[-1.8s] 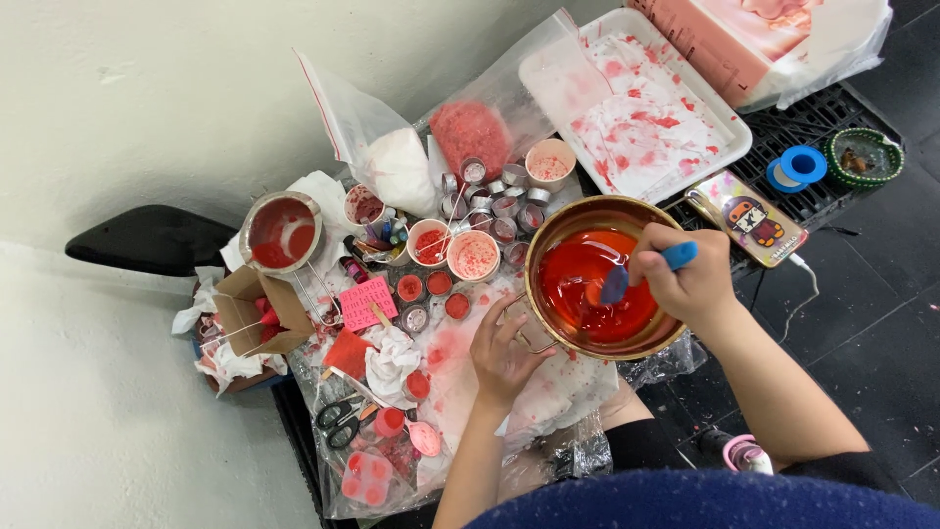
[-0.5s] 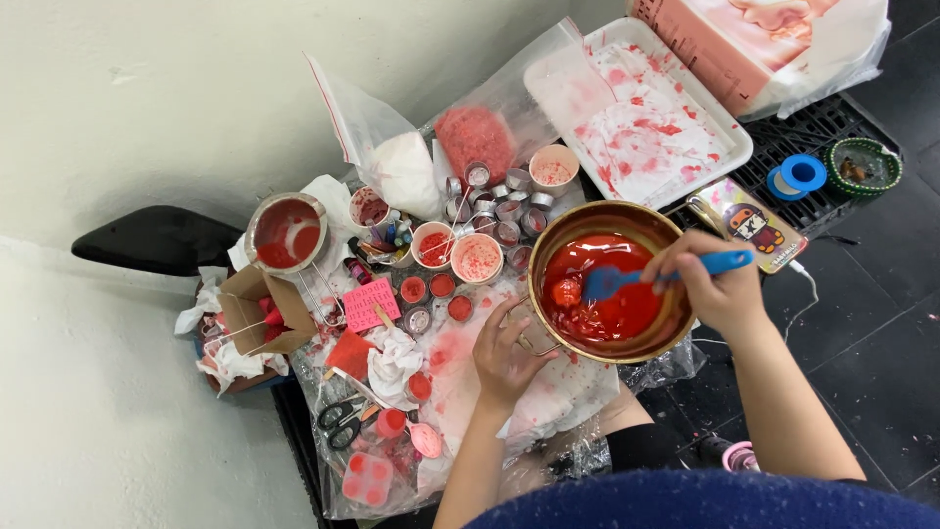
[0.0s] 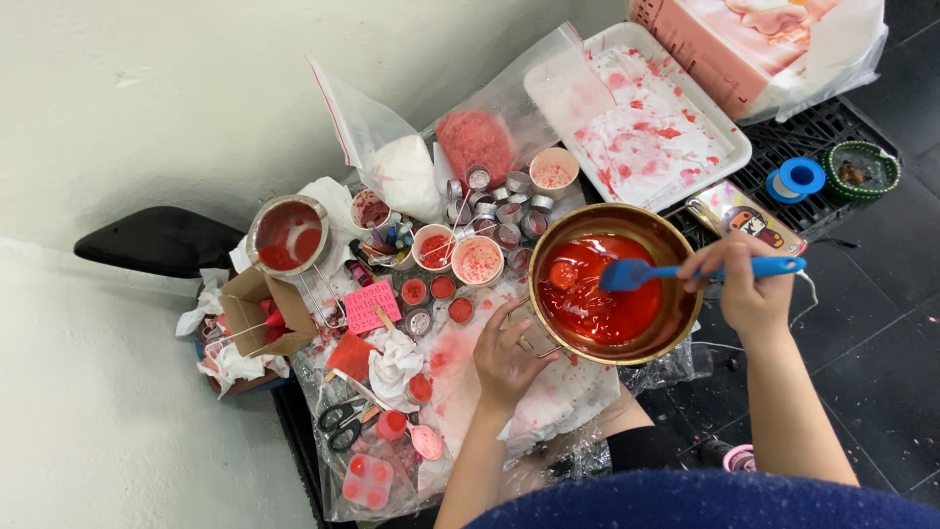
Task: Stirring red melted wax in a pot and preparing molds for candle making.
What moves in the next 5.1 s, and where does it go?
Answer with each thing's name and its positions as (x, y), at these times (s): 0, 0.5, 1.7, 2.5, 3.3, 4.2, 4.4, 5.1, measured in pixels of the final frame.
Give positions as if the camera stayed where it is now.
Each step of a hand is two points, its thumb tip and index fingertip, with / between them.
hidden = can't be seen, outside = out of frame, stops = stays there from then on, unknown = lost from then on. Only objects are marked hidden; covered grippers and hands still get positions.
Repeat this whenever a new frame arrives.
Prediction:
blue silicone spatula: (696, 270) (675, 292) (715, 251) (621, 230) (635, 222) (648, 278) (669, 263) (622, 259)
left hand: (563, 356)/(525, 318) (563, 356)/(525, 319) (563, 349)/(531, 332) (536, 353)/(518, 327) (525, 347)/(513, 314) (518, 338)/(508, 307) stops
right hand: (736, 240)/(711, 269) (687, 277)/(670, 289) (705, 251)/(723, 244) (615, 236)/(623, 230) (624, 226)/(637, 218) (650, 284)/(656, 278) (679, 269)/(686, 257) (607, 267)/(628, 253)

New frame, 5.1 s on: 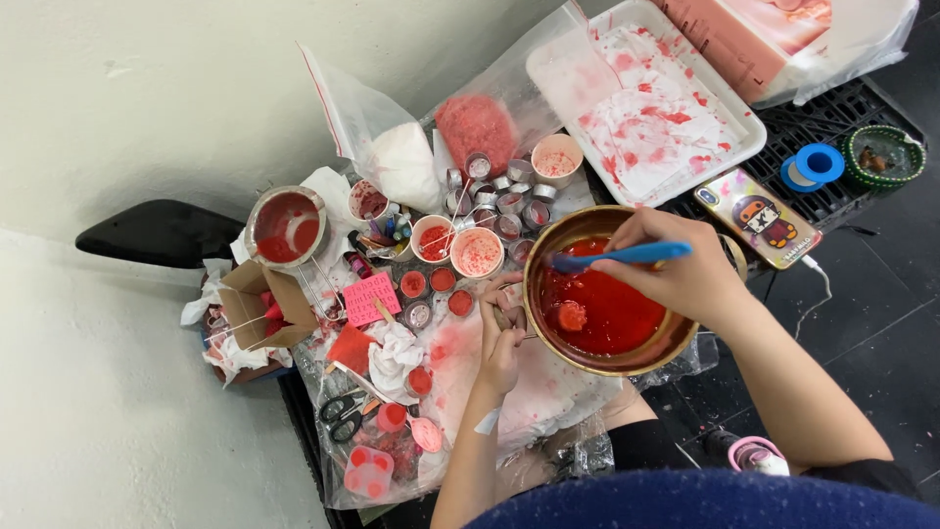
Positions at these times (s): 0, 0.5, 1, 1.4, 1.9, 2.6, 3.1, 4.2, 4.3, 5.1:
blue silicone spatula: (618, 257) (600, 261) (602, 282) (625, 292) (681, 287) (684, 245) (722, 260) (692, 255) (692, 262) (638, 315)
left hand: (518, 335)/(505, 303) (519, 333)/(510, 304) (524, 313)/(515, 302) (524, 313)/(509, 304) (509, 316)/(503, 308) (544, 332)/(514, 307) (548, 339)/(515, 314) (563, 353)/(522, 330) (562, 352)/(520, 328) (562, 345)/(525, 329)
right hand: (602, 266)/(624, 251) (588, 269)/(591, 262) (591, 295)/(593, 291) (610, 289)/(628, 306) (647, 290)/(661, 301) (671, 259)/(679, 241) (721, 263)/(727, 250) (675, 252)/(700, 250) (676, 257)/(700, 252) (636, 301)/(651, 318)

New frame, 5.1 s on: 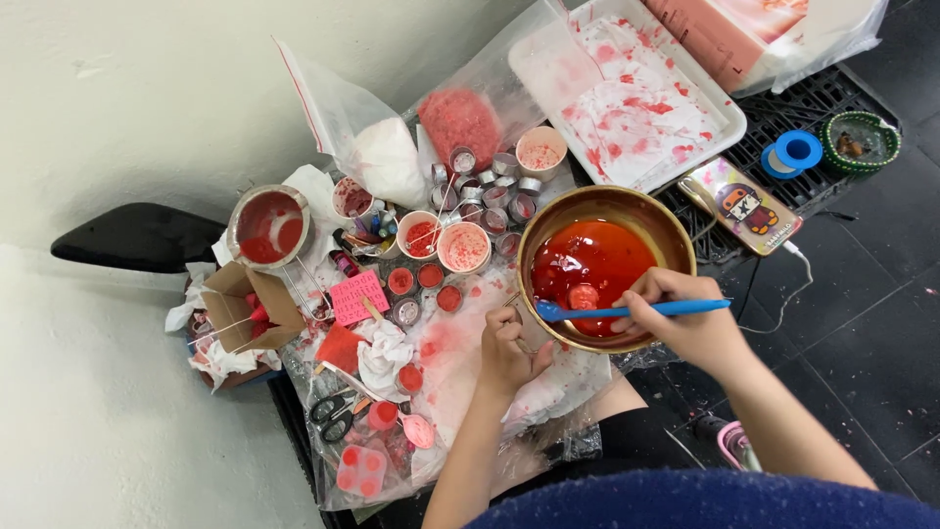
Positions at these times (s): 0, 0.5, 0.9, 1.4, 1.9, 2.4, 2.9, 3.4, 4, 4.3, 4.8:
blue silicone spatula: (632, 310) (632, 271) (690, 309) (704, 285) (714, 276) (688, 282) (692, 294) (723, 278) (716, 260) (709, 253) (703, 255)
left hand: (556, 342)/(519, 328) (551, 342)/(518, 327) (546, 341)/(515, 313) (548, 341)/(515, 315) (546, 342)/(515, 318) (544, 347)/(514, 327) (545, 351)/(513, 327) (547, 348)/(512, 328) (545, 354)/(517, 332) stops
right hand: (629, 296)/(644, 313) (626, 277)/(638, 267) (728, 301)/(703, 319) (726, 265)/(707, 292) (714, 282)/(727, 275) (688, 288)/(699, 288) (682, 297)/(702, 303) (710, 274)/(728, 260) (689, 252)/(722, 243) (685, 246)/(726, 235) (680, 246)/(709, 242)

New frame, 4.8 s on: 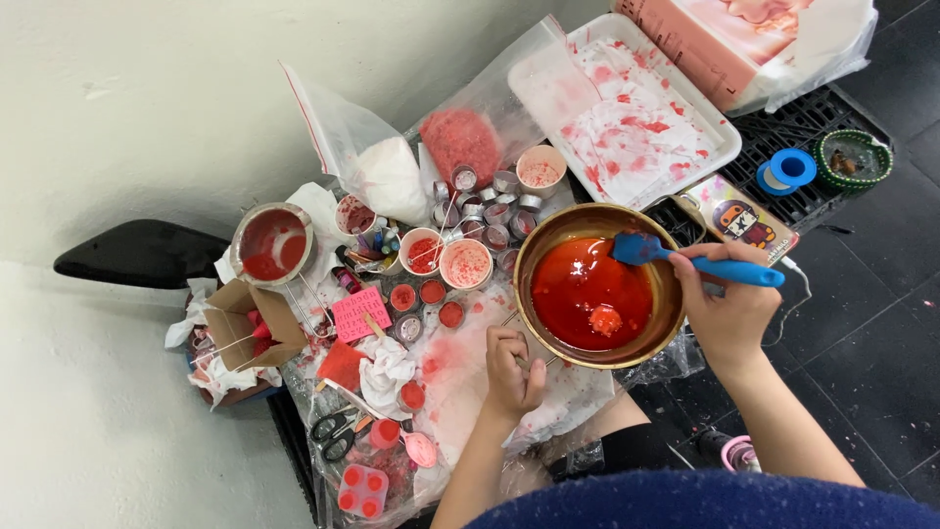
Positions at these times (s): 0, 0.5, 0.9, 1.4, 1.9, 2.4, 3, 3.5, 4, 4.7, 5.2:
blue silicone spatula: (698, 263) (684, 260) (664, 298) (705, 276) (661, 308) (679, 312) (717, 325) (692, 307) (696, 307) (708, 316) (671, 290)
left hand: (538, 359)/(522, 353) (540, 358)/(519, 351) (554, 355)/(515, 347) (550, 355)/(514, 345) (541, 349)/(506, 329) (555, 347)/(517, 321) (554, 354)/(517, 326) (552, 354)/(515, 325) (552, 354)/(516, 322) (547, 354)/(500, 308) (551, 357)/(502, 312)
right hand: (675, 254)/(703, 250) (669, 257)/(700, 242) (671, 292)/(683, 285) (715, 263)/(727, 275) (670, 302)/(684, 309) (698, 302)/(699, 301) (741, 301)/(729, 315) (713, 301)/(711, 302) (723, 291)/(708, 296) (730, 294)/(727, 320) (683, 287)/(690, 300)

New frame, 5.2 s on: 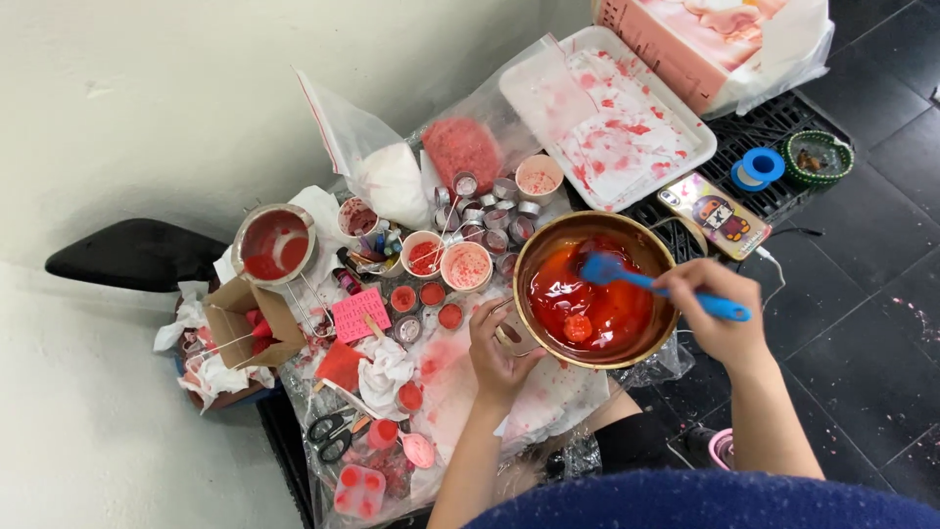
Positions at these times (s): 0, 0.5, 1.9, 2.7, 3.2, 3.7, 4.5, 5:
blue silicone spatula: (662, 287) (703, 288) (658, 291) (676, 310) (680, 272) (704, 274) (705, 282) (676, 251)
right hand: (674, 283)/(681, 295) (720, 261)/(714, 278) (664, 284)/(673, 296) (685, 289)/(686, 304) (687, 257)/(690, 268) (713, 260)/(725, 256) (692, 270)/(728, 249) (665, 253)/(695, 240)

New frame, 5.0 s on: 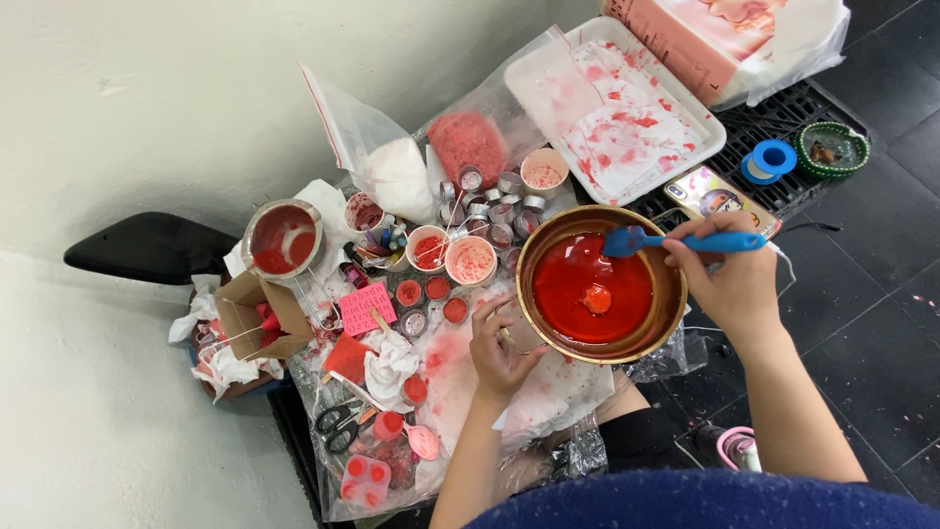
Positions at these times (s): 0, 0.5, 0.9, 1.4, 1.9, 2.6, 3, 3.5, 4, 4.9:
blue silicone spatula: (683, 242) (623, 222) (578, 222) (611, 246) (661, 228) (681, 259) (649, 293) (616, 289) (657, 275) (691, 267)
left hand: (550, 349)/(507, 316) (535, 337)/(504, 302) (532, 336)/(502, 301) (537, 336)/(499, 298) (544, 346)/(510, 308) (550, 347)/(512, 321) (558, 346)/(516, 324) stops
right hand: (672, 244)/(703, 231) (618, 225)/(631, 209) (574, 225)/(576, 214) (612, 243)/(612, 240) (672, 237)/(664, 220) (681, 239)/(692, 231) (656, 264)/(658, 271) (624, 273)/(629, 278) (682, 282)/(682, 282) (724, 244)/(704, 268)

